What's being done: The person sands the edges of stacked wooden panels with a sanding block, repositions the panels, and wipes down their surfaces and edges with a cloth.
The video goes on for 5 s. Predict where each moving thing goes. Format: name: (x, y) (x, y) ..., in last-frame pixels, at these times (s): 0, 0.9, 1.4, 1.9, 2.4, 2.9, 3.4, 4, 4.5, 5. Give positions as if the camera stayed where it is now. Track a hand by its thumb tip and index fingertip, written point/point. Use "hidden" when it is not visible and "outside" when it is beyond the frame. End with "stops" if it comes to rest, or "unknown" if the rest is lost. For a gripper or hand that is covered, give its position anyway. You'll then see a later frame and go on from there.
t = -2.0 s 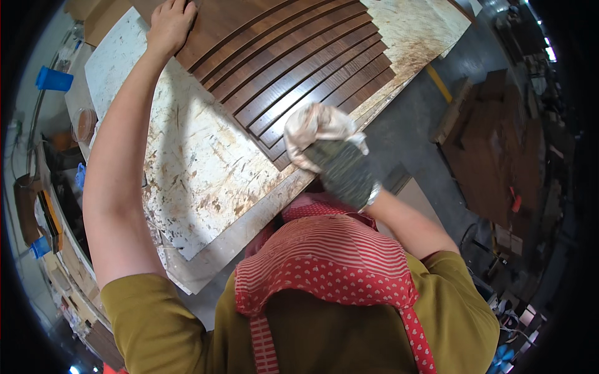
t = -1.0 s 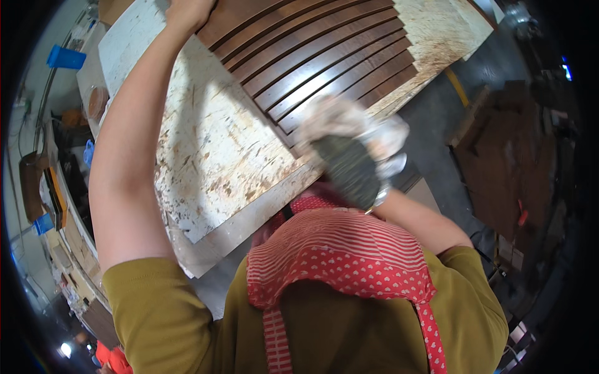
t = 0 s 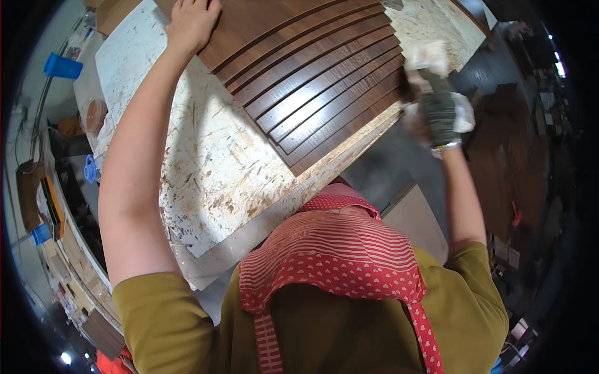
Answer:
stack of brown wooden panels: (295, 51) (295, 51) (295, 51) outside (253, 10) (289, 32) (285, 59) (256, 76) (257, 82) (281, 50)
stained white cloth: (432, 79) (383, 94) (439, 37) (410, 23) (410, 23) (425, 23) (437, 23) (433, 6) stops
flat dark sanding pad: (393, 4) (393, 4) (393, 4) (393, 4) (393, 4) (393, 4) (393, 4) outside outside outside
left hand: (213, 2)/outside (215, 3)/outside (221, 10)/outside (202, 24)/(176, 28) outside outside/(181, 18) outside (172, 81)/(187, 90) (163, 83)/(194, 86) (187, 58)/(208, 59)
right hand: (424, 95)/(422, 78) (370, 126)/(361, 109) (424, 18)/(419, 3) outside outside outside (407, 26)/(405, 5) outside outside unknown

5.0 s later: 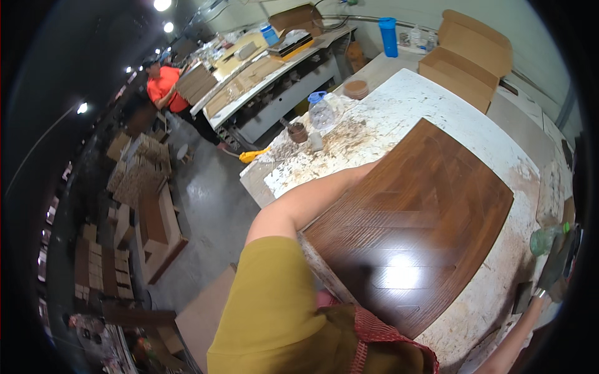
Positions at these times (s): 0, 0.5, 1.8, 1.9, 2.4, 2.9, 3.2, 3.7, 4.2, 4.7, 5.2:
stack of brown wooden panels: (416, 224) (430, 234) (460, 338) (458, 340) (462, 339) (479, 363) (480, 344) (432, 247) (429, 265) (430, 262) (399, 234)
left hand: (395, 157)/(405, 172) (413, 178)/(425, 192) (460, 278)/(466, 284) (463, 296)/(462, 283) (454, 316)/(459, 281) (465, 314)/(478, 290) (455, 290)/(468, 273) (392, 224)/(406, 184) (357, 192)/(363, 186) (382, 169)/(380, 174) (376, 153)/(386, 173)

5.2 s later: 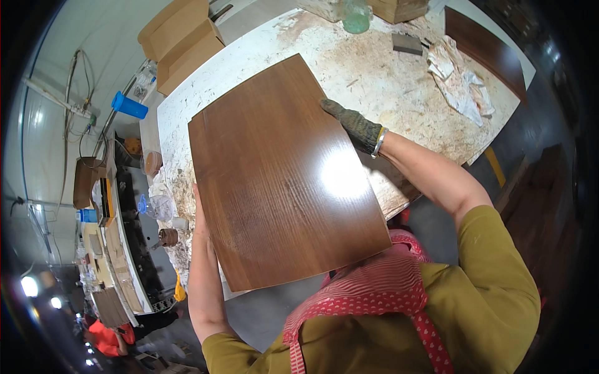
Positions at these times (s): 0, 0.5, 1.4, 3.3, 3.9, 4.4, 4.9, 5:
stack of brown wooden panels: (285, 178) (281, 182) (302, 187) (294, 202) (291, 183) stops
left hand: (195, 180)/(221, 175) (195, 174)/(217, 169) (226, 226)/(239, 216) (270, 280)/(246, 266) (265, 268)/(238, 254) (278, 273)/(243, 256) (279, 271)/(243, 254) (288, 275)/(243, 259)
right hand: (321, 104)/(311, 109) (297, 79)/(292, 66) (354, 146)/(342, 126) (403, 204)/(396, 173) (390, 192)/(395, 152) (397, 199)/(398, 169) (389, 193)/(393, 168) (387, 202)/(393, 170)

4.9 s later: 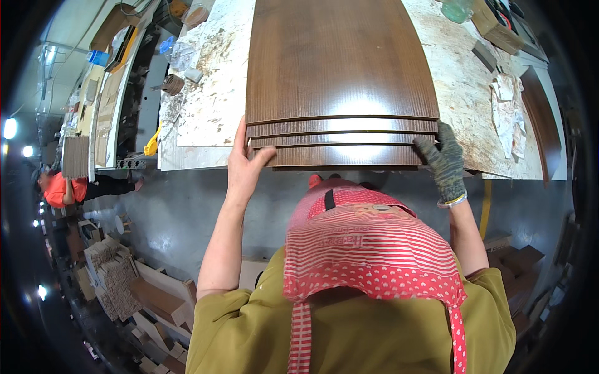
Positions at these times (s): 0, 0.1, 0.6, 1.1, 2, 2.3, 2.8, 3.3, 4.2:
left hand: (274, 149)/(246, 116) (280, 159)/(244, 120) (277, 157)/(234, 125) (272, 155)/(255, 131) (270, 149)/(256, 128) (278, 156)/(261, 133) stops
right hand: (417, 140)/(429, 123) (410, 146)/(430, 123) (408, 168)/(435, 132) (412, 155)/(429, 132) (420, 149)/(427, 133) (419, 154)/(424, 140) (416, 153)/(431, 136) (417, 158)/(431, 141) (405, 149)/(420, 129)

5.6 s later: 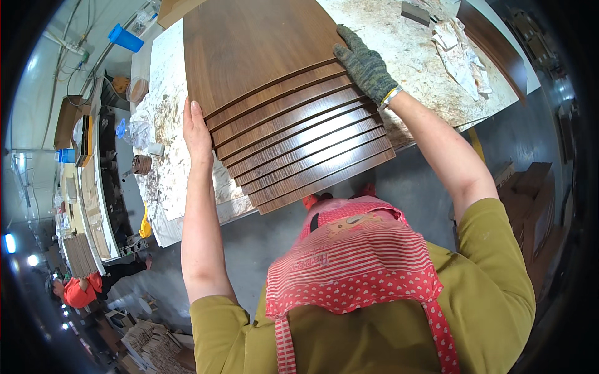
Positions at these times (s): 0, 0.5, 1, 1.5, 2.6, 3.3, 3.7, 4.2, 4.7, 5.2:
stack of brown wooden panels: (276, 84) (277, 86) (269, 72) (268, 67) (194, 71) stops
brown-stained sanding block: (155, 149) (155, 149) (155, 149) (155, 149) (155, 149) (155, 149) (158, 140) (154, 140) (145, 155) (148, 161)
left hand: (195, 102)/(191, 97) (231, 156)/(213, 134) (222, 154)/(202, 141) (289, 92)/(288, 86) (154, 204)/(158, 202) (124, 199)/(127, 199) (136, 168)/(137, 170) (138, 161)/(139, 163) (129, 165)/(136, 164) (141, 198)/(145, 205)
right hand: (335, 50)/(341, 29) (352, 102)/(359, 66) (358, 96)/(362, 66) (353, 93)/(345, 55) (467, 60)/(472, 52) (159, 155)/(152, 138) (154, 138)/(158, 140) (151, 135)/(152, 138) (139, 149)/(143, 155) (144, 154)/(145, 160)

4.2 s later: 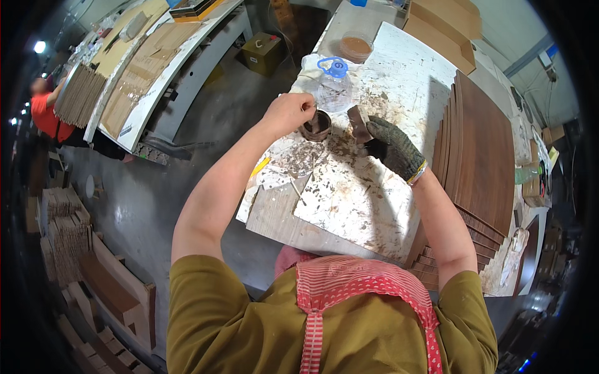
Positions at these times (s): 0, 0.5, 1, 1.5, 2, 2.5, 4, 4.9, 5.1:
brown-stained sanding block: (359, 123) (359, 137) (353, 144) (354, 134) (359, 126) (343, 115) (329, 135) (321, 120) (333, 128)
small metal putty blade: (314, 119) (316, 112) (316, 112) (316, 112) (314, 113) (307, 106) (309, 121) (306, 115) (306, 116)
left hand: (314, 114)/(306, 112) (332, 122)/(331, 125) (302, 167)/(299, 178) (301, 147)/(298, 147) (318, 104)/(313, 103) (300, 88)/(297, 94) (287, 125)/(286, 130) (297, 116)/(291, 119) (291, 113)/(286, 115)
right hand: (374, 124)/(362, 122) (382, 139)/(357, 133) (374, 144)/(352, 140) (370, 130)/(356, 132) (370, 129)/(359, 125) (355, 125)/(347, 104) (346, 135)/(329, 134) (328, 131)/(334, 114) (339, 128)/(334, 136)

